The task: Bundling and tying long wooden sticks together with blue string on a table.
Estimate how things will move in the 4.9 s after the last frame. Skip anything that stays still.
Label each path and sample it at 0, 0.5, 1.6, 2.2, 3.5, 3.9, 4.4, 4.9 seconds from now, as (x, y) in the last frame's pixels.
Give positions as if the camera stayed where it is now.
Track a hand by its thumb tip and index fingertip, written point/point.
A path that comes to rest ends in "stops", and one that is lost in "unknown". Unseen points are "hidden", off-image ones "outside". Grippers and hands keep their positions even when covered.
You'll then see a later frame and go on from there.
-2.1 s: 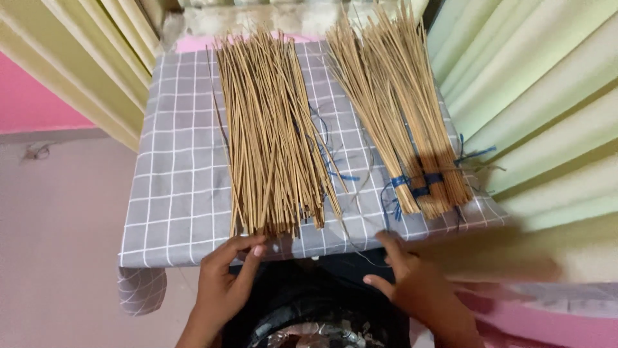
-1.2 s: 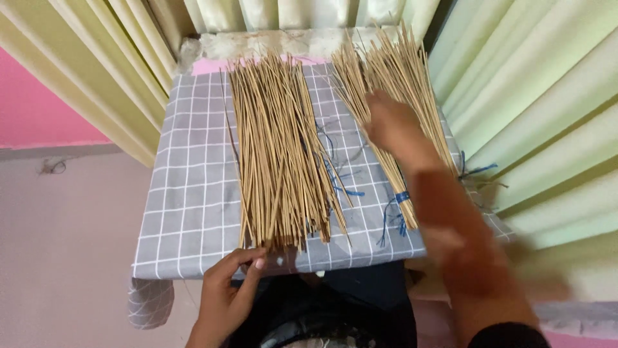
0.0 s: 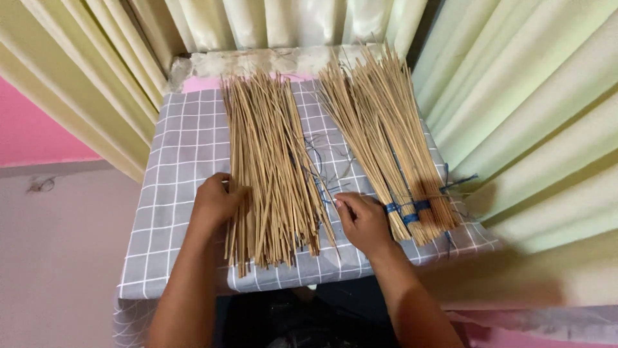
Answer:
handful of long wooden sticks: (238, 174) (221, 177) (228, 155) (230, 157) (224, 140) (254, 141) (227, 142) (193, 135)
left hand: (245, 189)/(231, 182) (227, 177)/(233, 184) (240, 180)/(231, 180) (242, 179)/(236, 183) (241, 176)/(229, 184) (248, 188)/(236, 194) (234, 180)/(233, 186) (208, 168)/(209, 180)

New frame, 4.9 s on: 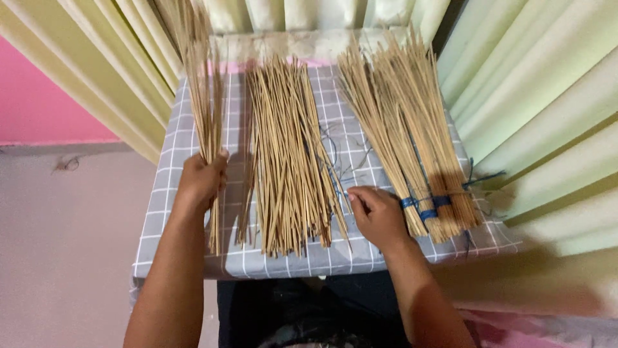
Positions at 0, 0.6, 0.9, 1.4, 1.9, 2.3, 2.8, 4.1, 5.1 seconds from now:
handful of long wooden sticks: (208, 121) (138, 120) (123, 120) (131, 125) (179, 142) (245, 145) (219, 153) (265, 138) (267, 146)
left hand: (222, 155)/(222, 167) (218, 179)/(224, 179) (185, 154)/(209, 188) (201, 169)/(222, 199) (264, 198)/(293, 205) (293, 211)/(308, 209) (269, 202)/(285, 222) (288, 220)/(295, 230) (296, 223)/(295, 227)
right hand: (353, 197)/(347, 195) (352, 196)/(346, 195) (374, 201)/(388, 172) (380, 204)/(398, 163) (286, 250)/(287, 222) (293, 241)/(293, 206) (323, 239)/(311, 229) (289, 210)/(290, 222) (301, 213)/(298, 224)

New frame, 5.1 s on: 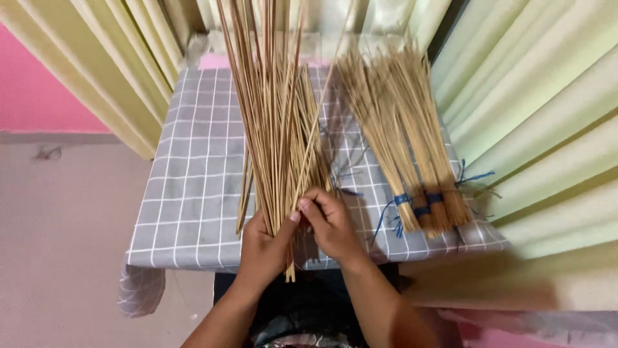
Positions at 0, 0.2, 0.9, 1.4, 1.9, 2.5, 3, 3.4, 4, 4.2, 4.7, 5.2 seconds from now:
handful of long wooden sticks: (270, 135) (257, 141) (257, 135) (226, 134) (241, 129) (272, 141) (243, 144) (271, 144) (240, 137) (231, 129) (215, 125) (226, 130)
left hand: (297, 211)/(296, 216) (291, 206)/(289, 217) (288, 214)/(293, 211) (267, 208)/(272, 204) (276, 208)/(280, 203) (292, 215)/(297, 215) (273, 211)/(275, 222) (293, 220)/(291, 232) (281, 215)/(280, 226) (275, 213)/(275, 223) (265, 209)/(268, 218) (268, 212)/(271, 213)
right hand: (301, 203)/(297, 214) (326, 189)/(319, 189) (344, 189)/(334, 190) (349, 189)/(325, 183) (366, 185)/(355, 183) (302, 203)/(295, 211) (336, 186)/(326, 194) (294, 209)/(292, 212) (342, 187)/(332, 191) (358, 182)/(339, 181) (378, 178)/(361, 180) (388, 180)/(374, 183)

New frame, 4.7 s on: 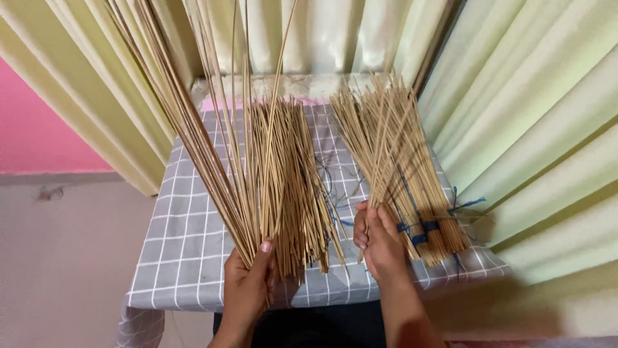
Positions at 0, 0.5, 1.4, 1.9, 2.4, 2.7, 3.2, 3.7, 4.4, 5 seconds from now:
handful of long wooden sticks: (220, 164) (230, 169) (278, 176) (242, 172) (238, 172) (252, 171) (284, 175) (283, 179) (292, 181) (278, 179)
left hand: (267, 243)/(270, 252) (270, 245)/(273, 246) (297, 258)/(300, 237) (280, 253)/(284, 243) (276, 248)/(280, 241) (279, 251)/(282, 233) (293, 253)/(298, 261) (301, 254)/(300, 255) (301, 258)/(300, 269) (293, 254)/(295, 249)
right hand: (375, 209)/(359, 211) (385, 210)/(371, 213) (306, 242)/(302, 244) (321, 227)/(315, 231) (356, 219)/(346, 219) (369, 218)/(359, 228) (298, 237)/(296, 245) (317, 228)/(310, 229) (302, 240)/(303, 240) (322, 227)/(316, 239)

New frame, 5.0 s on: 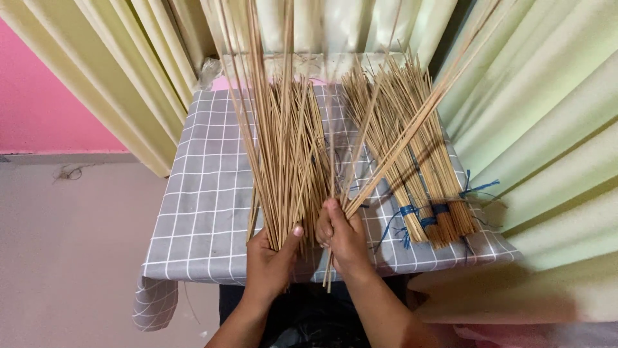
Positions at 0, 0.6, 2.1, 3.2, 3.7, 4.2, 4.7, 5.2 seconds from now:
handful of long wooden sticks: (285, 155) (293, 156) (338, 161) (355, 156) (375, 148) (360, 150) (379, 150) (379, 151)
left hand: (299, 228)/(301, 224) (303, 229)/(305, 226) (293, 225)/(301, 223) (306, 234)/(311, 240) (290, 227)/(292, 247) (303, 231)/(305, 240) (298, 231)/(299, 241) (299, 229)/(300, 243)
right hand: (329, 203)/(322, 214) (319, 206)/(314, 203) (320, 210)/(318, 213) (317, 207)/(312, 202) (322, 204)/(321, 215) (308, 212)/(313, 213) (332, 197)/(330, 217) (328, 200)/(321, 205)

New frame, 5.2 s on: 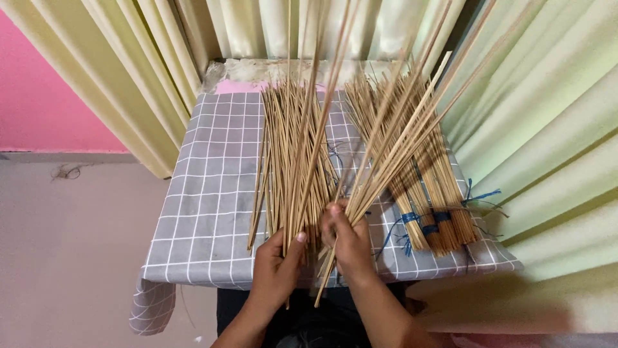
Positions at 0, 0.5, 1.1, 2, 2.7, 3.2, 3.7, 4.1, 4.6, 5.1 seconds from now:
handful of long wooden sticks: (384, 159) (387, 165) (381, 155) (385, 155) (390, 155) (404, 158) (434, 151) (510, 172) (459, 135) (451, 128)
left hand: (303, 235)/(304, 249) (308, 236)/(312, 251) (313, 243)/(309, 259) (316, 246)/(310, 258) (315, 243)/(314, 263) (320, 244)/(312, 268) (344, 276)/(328, 264) (312, 257)/(305, 255) (273, 199)/(260, 198) (265, 199)/(253, 200)
right hand: (332, 206)/(325, 211) (334, 207)/(327, 217) (327, 212)/(324, 207) (336, 207)/(333, 207) (331, 208)/(330, 208) (338, 206)/(332, 208) (361, 219)/(355, 229) (467, 181)/(450, 209) (374, 202)/(375, 221) (370, 204)/(370, 232)

